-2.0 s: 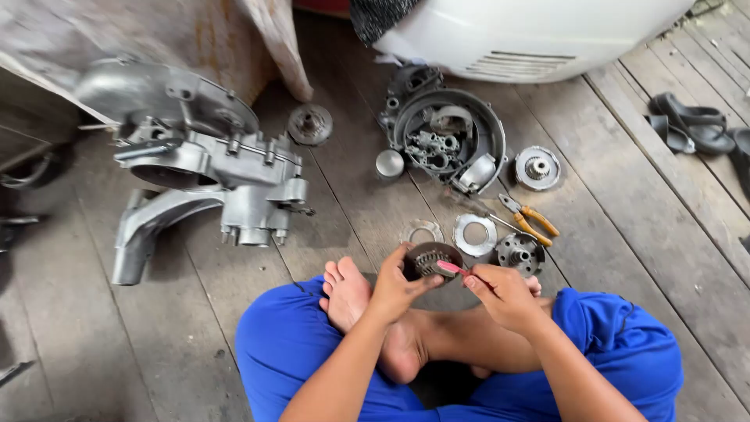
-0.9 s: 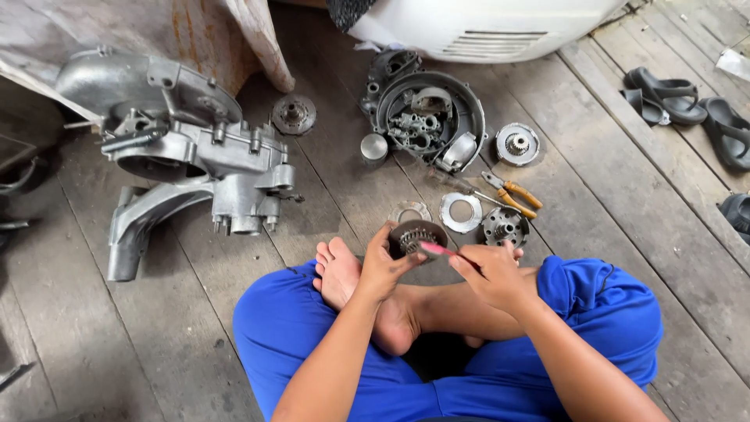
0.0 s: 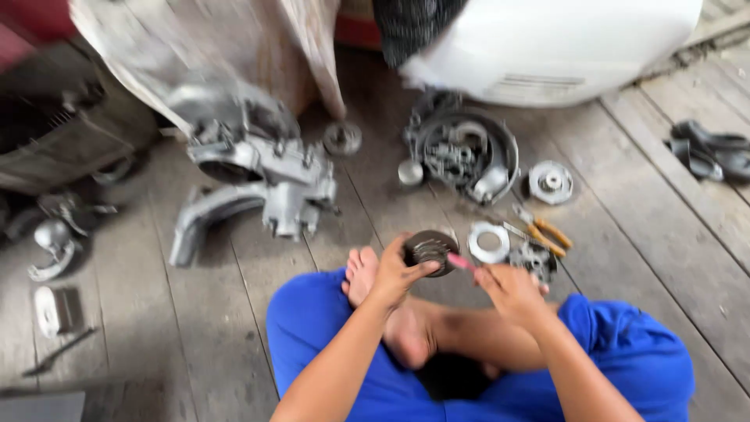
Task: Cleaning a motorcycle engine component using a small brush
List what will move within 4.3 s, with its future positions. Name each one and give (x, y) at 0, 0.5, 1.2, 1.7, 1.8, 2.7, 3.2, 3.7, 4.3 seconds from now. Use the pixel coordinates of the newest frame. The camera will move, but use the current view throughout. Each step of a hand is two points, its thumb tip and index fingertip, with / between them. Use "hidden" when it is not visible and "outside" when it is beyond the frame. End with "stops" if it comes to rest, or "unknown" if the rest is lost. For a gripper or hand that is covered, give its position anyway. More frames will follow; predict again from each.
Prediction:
metal clutch gear with round plate: (430, 253) (365, 224) (433, 253) (438, 255) (436, 253) (439, 255) (444, 273) (443, 266) (449, 279)
left hand: (441, 261)/(425, 243) (372, 243)/(342, 210) (444, 259)/(428, 249) (451, 266)/(433, 250) (448, 261)/(430, 249) (450, 262)/(435, 253) (435, 247)/(441, 246) (451, 274)/(443, 239) (455, 301)/(455, 252)
right hand: (477, 269)/(488, 286) (491, 275)/(483, 279) (482, 281)/(474, 294) (474, 269)/(477, 281) (481, 270)/(483, 282) (442, 285)/(460, 241) (450, 273)/(460, 248) (486, 255)/(490, 264) (481, 263)/(481, 269)

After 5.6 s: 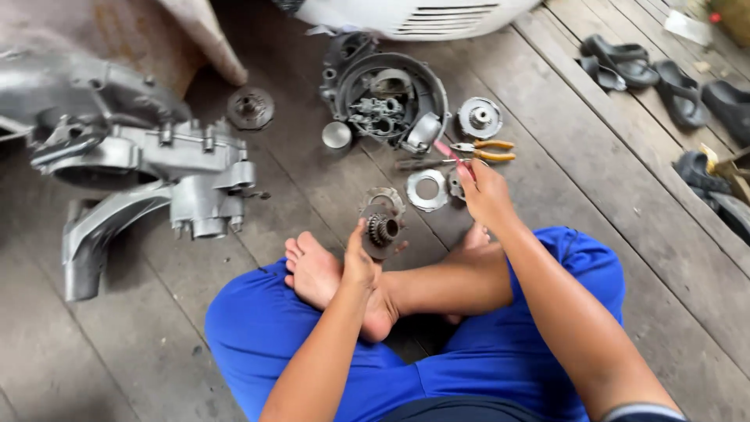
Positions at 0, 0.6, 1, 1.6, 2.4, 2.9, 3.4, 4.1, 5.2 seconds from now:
metal clutch gear with round plate: (382, 229) (391, 236) (389, 232) (389, 229) (377, 226) (383, 215) (425, 235) (427, 210) (415, 233)
pink toothbrush: (455, 158) (413, 241) (418, 235) (414, 236) (413, 235) (418, 221) (453, 193) (457, 183) (451, 194)
left hand: (362, 220)/(384, 213) (394, 226)/(395, 225) (383, 219)/(388, 214) (376, 212)/(389, 214) (367, 217)/(383, 213) (371, 218)/(375, 217) (344, 197)/(335, 186) outside (420, 248)/(401, 220)
right hand: (460, 172)/(466, 176) (419, 241)/(418, 240) (427, 238)/(430, 238) (421, 237)/(423, 234) (419, 234)/(421, 231) (429, 221)/(432, 218) (437, 215)/(435, 211) (445, 197)/(441, 198) (434, 221)/(433, 218)

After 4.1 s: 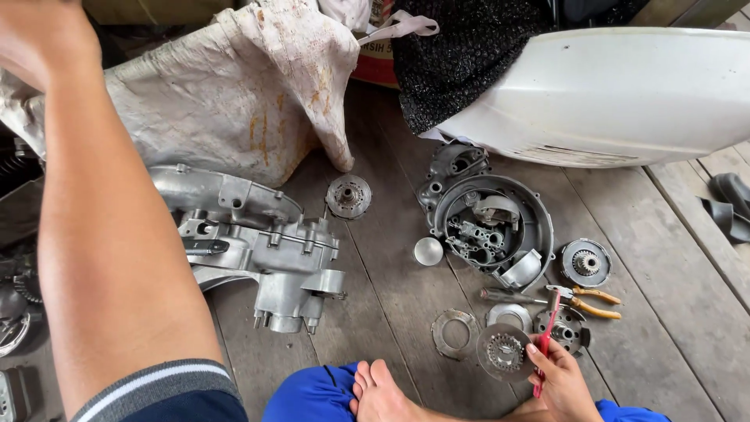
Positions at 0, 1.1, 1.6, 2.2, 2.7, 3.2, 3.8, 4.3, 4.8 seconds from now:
metal clutch gear with round plate: (505, 352) (498, 401) (484, 390) (464, 387) (449, 364) (448, 363) (448, 354) (452, 364) (458, 378)
pink toothbrush: (547, 334) (547, 367) (518, 363) (504, 410) (502, 402) (478, 418) (492, 397) outside (510, 414)
left hand: outside outside/(486, 385) (488, 399)/(480, 367) (473, 406)/(456, 363) (438, 373)/(439, 338) (438, 373)/(437, 341) (435, 353)/(437, 351) (443, 378)/(428, 352) (458, 387)/(440, 368)
right hand: (529, 346)/(525, 343) (520, 390)/(519, 385) (512, 383)/(514, 387) outside/(510, 413) outside/(503, 405) outside/(480, 417) (503, 421)/(490, 392) outside outside/(514, 421)

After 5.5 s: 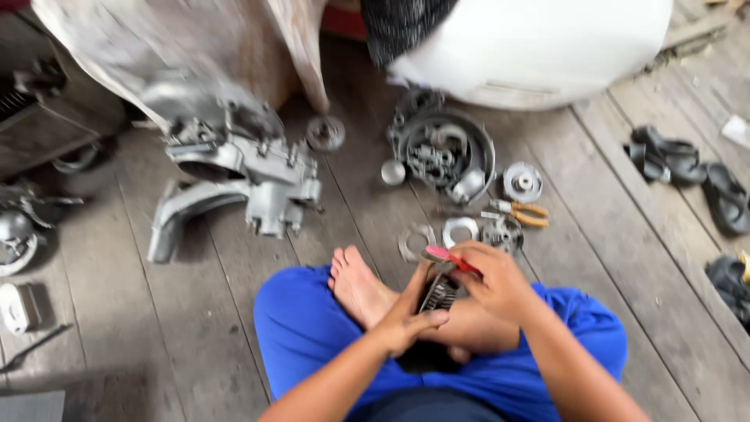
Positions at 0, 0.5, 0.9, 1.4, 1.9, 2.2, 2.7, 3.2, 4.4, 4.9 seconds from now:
metal clutch gear with round plate: (438, 293) (411, 316) (423, 340) (428, 332) (414, 321) (413, 319) (424, 302) (425, 313) (430, 330) (439, 333)
pink toothbrush: (457, 261) (467, 300) (452, 314) (445, 338) (468, 310) (467, 318) (485, 296) (488, 326) (506, 364) (515, 323)
left hand: (446, 314)/(433, 252) (430, 346)/(415, 279) (452, 383)/(418, 297) (444, 327)/(432, 320) (434, 310)/(411, 310) (440, 313)/(416, 307) (451, 290)/(426, 285) (450, 309)/(430, 297) (457, 326)/(444, 312) (454, 328)/(445, 314)
right hand: (452, 269)/(447, 260) (482, 299)/(472, 293) (449, 343)/(438, 305) (445, 345)/(443, 317) (479, 307)/(470, 308) (479, 314)/(474, 310) (494, 293)/(496, 283) (488, 326)/(490, 306) (505, 410)/(481, 320) (527, 314)/(522, 304)

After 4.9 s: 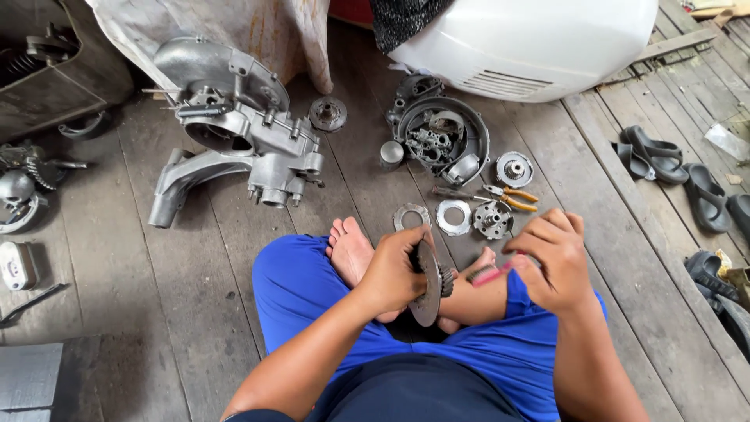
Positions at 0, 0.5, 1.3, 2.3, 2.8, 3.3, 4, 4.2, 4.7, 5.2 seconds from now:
metal clutch gear with round plate: (430, 281) (441, 292) (432, 291) (425, 277) (403, 289) (407, 300) (428, 294) (421, 278) (427, 276) (402, 304)
pink toothbrush: (500, 271) (491, 284) (491, 314) (486, 265) (468, 299) (456, 283) (462, 301) (487, 264) (480, 227) (472, 321)
left hand: (444, 277)/(436, 263) (436, 282)/(439, 269) (432, 283)/(429, 254) (438, 272)/(427, 259) (426, 279)/(393, 272) (413, 292)/(394, 288) (428, 290)/(424, 280) (438, 280)/(426, 267) (454, 281)/(438, 259) (436, 298)/(408, 286)
right hand: (511, 259)/(508, 256) (496, 257)/(508, 265) (445, 310)/(445, 273) (492, 241)/(507, 245) (478, 267)/(479, 275) (458, 252)/(475, 262) (460, 259)/(482, 274) (496, 219)/(513, 243) (487, 187)/(513, 211) (469, 266)/(480, 283)

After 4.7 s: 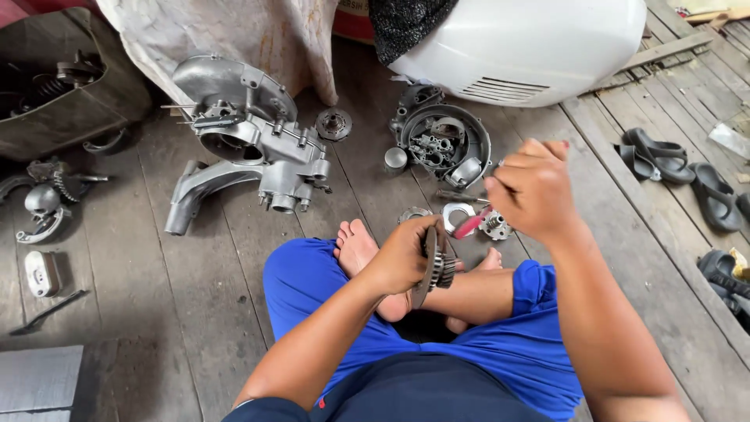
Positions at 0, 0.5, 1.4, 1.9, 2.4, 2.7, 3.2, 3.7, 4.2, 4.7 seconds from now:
metal clutch gear with round plate: (434, 267) (410, 293) (324, 372) (407, 313) (399, 272) (420, 279) (432, 283) (425, 296) (424, 294) (437, 278)
pink toothbrush: (482, 216) (477, 304) (370, 298) (438, 249) (446, 262) (469, 230) (468, 269) (471, 291) (473, 303) (466, 289)
left hand: (459, 271)/(443, 251) (442, 287)/(414, 275) (339, 348)/(311, 356) (416, 304)/(400, 292) (422, 257)/(398, 251) (430, 263)/(411, 257) (428, 265)/(423, 255) (427, 292)/(425, 266) (448, 284)/(427, 280) (458, 269)/(433, 266)
right hand: (486, 176)/(513, 200) (471, 250)/(483, 268) (352, 261)/(376, 270) (441, 217)/(466, 240) (453, 209)/(470, 225) (478, 196)/(489, 213) (472, 217)/(485, 231) unknown

